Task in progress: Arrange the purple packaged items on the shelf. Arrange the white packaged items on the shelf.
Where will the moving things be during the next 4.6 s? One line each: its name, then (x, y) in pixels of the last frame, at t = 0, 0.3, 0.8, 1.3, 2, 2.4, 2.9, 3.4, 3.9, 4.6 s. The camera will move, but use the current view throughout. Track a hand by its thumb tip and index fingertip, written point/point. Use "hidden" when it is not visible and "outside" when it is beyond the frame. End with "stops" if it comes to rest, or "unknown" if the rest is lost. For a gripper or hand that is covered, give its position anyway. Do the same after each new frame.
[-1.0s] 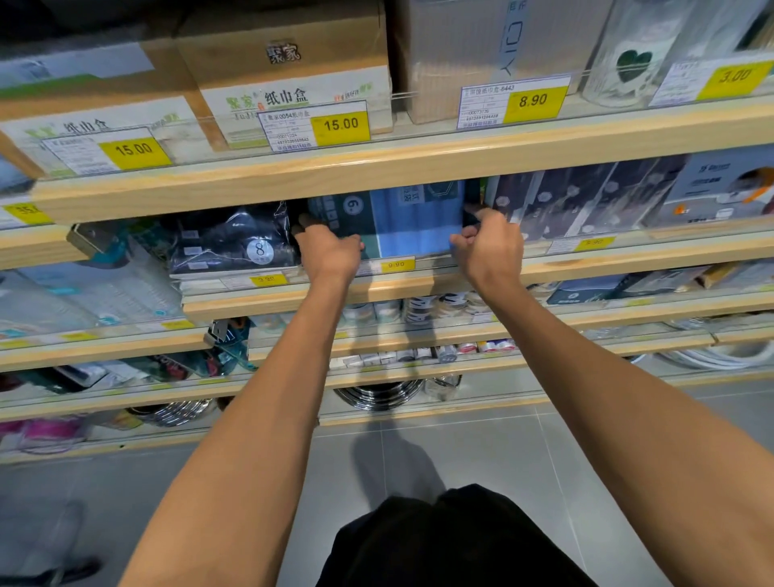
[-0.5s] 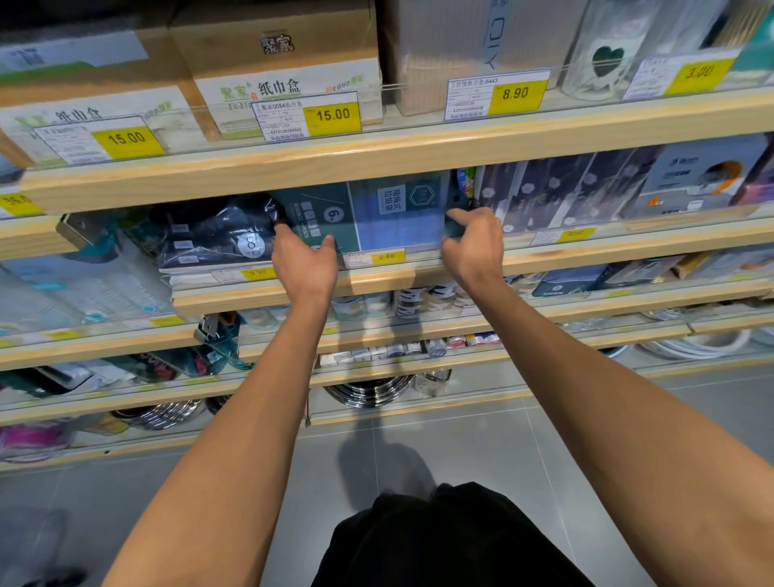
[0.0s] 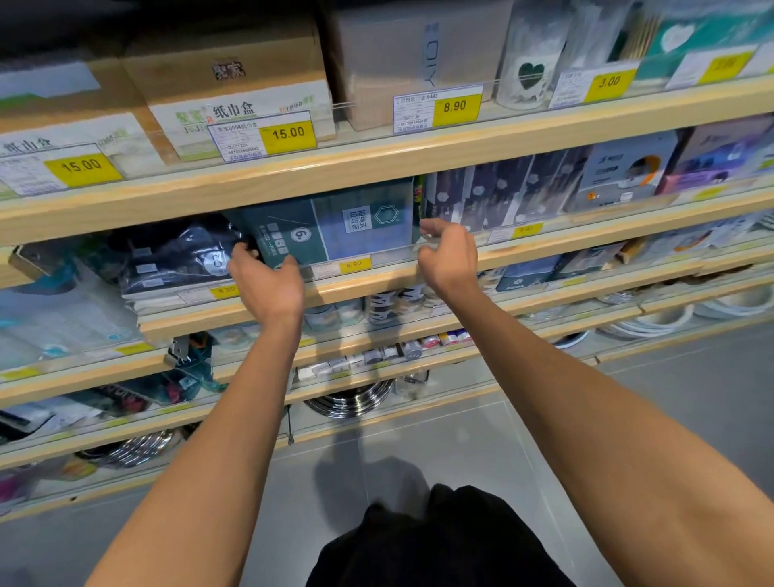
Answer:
pale blue-white package with orange ring: (622, 171) (622, 171) (622, 171) (622, 171) (622, 171) (619, 169) (634, 166) (643, 166) (641, 164) (636, 163)
left hand: (289, 255)/(251, 245) (384, 248)/(382, 238) (476, 218)/(442, 216) (452, 198)/(419, 210) (594, 194)/(593, 195) (633, 180)/(595, 180) (640, 184)/(593, 186) (652, 161)/(606, 173) (624, 168)/(626, 180) (690, 176)/(664, 163)
right hand: (430, 247)/(426, 221) (508, 225)/(505, 209) (578, 198)/(575, 194) (565, 181)/(575, 185) (666, 189)/(664, 183) (701, 167)/(682, 167) (672, 194)/(654, 180) (735, 163)/(725, 156) (687, 178)/(672, 160) (738, 169)/(742, 150)

